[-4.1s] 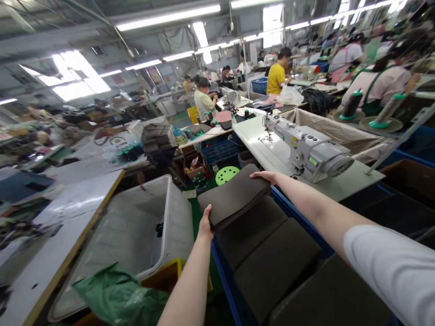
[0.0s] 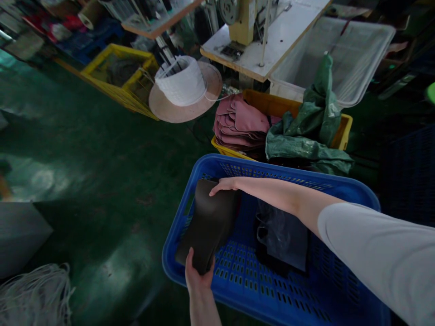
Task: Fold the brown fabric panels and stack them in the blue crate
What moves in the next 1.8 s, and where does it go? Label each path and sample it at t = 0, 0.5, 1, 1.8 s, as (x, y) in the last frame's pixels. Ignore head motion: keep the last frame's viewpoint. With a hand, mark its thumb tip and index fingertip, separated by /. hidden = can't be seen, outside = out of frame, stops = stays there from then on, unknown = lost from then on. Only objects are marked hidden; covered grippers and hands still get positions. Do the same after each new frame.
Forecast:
stack of brown fabric panels: (207, 225) (187, 227) outside outside
left hand: (194, 247)/(193, 247) (161, 263)/(163, 257) (388, 218)/(356, 194) outside
right hand: (210, 195)/(212, 194) (204, 186)/(208, 189) outside outside

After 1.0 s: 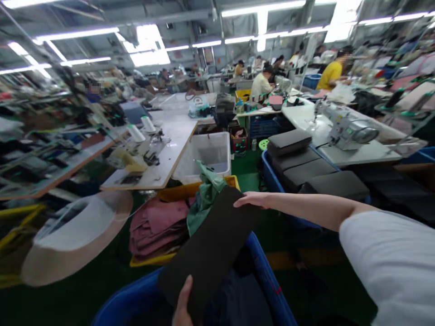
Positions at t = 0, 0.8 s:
stack of brown fabric panels: (211, 249) (301, 150)
left hand: (199, 292)/(191, 281) (289, 153)/(288, 157)
right hand: (235, 208)/(234, 210) (316, 142)/(315, 146)

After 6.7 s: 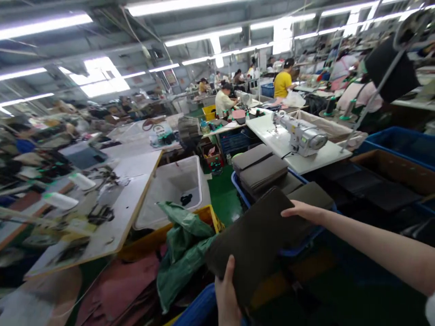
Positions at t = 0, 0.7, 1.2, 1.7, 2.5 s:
stack of brown fabric panels: (253, 243) (280, 179) (280, 179) (279, 178) (279, 183)
left hand: (231, 262)/(226, 258) (266, 182)/(264, 187) (266, 184)/(267, 189) (264, 185)/(266, 188) (277, 199)/(268, 206)
right hand: (285, 215)/(277, 210) (295, 167)/(295, 170) (295, 167)/(294, 170) (293, 168)/(293, 171) (323, 178)/(323, 181)

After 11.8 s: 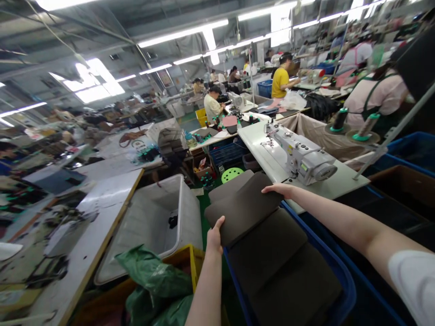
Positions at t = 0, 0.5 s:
stack of brown fabric panels: (245, 208) (227, 181)
left hand: (224, 217)/(224, 218) (208, 188)/(211, 190)
right hand: (262, 192)/(263, 193) (242, 170)/(244, 172)

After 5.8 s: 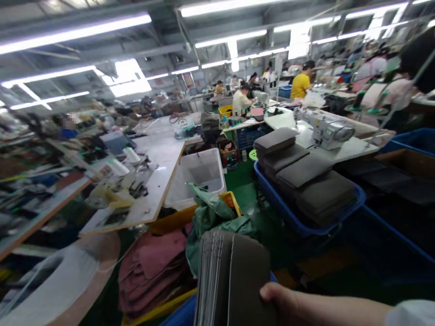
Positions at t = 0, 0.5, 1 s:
stack of brown fabric panels: (235, 283) (301, 157) (293, 146)
right hand: (264, 295)/(253, 305) (316, 152)/(308, 155) (304, 141)/(301, 146)

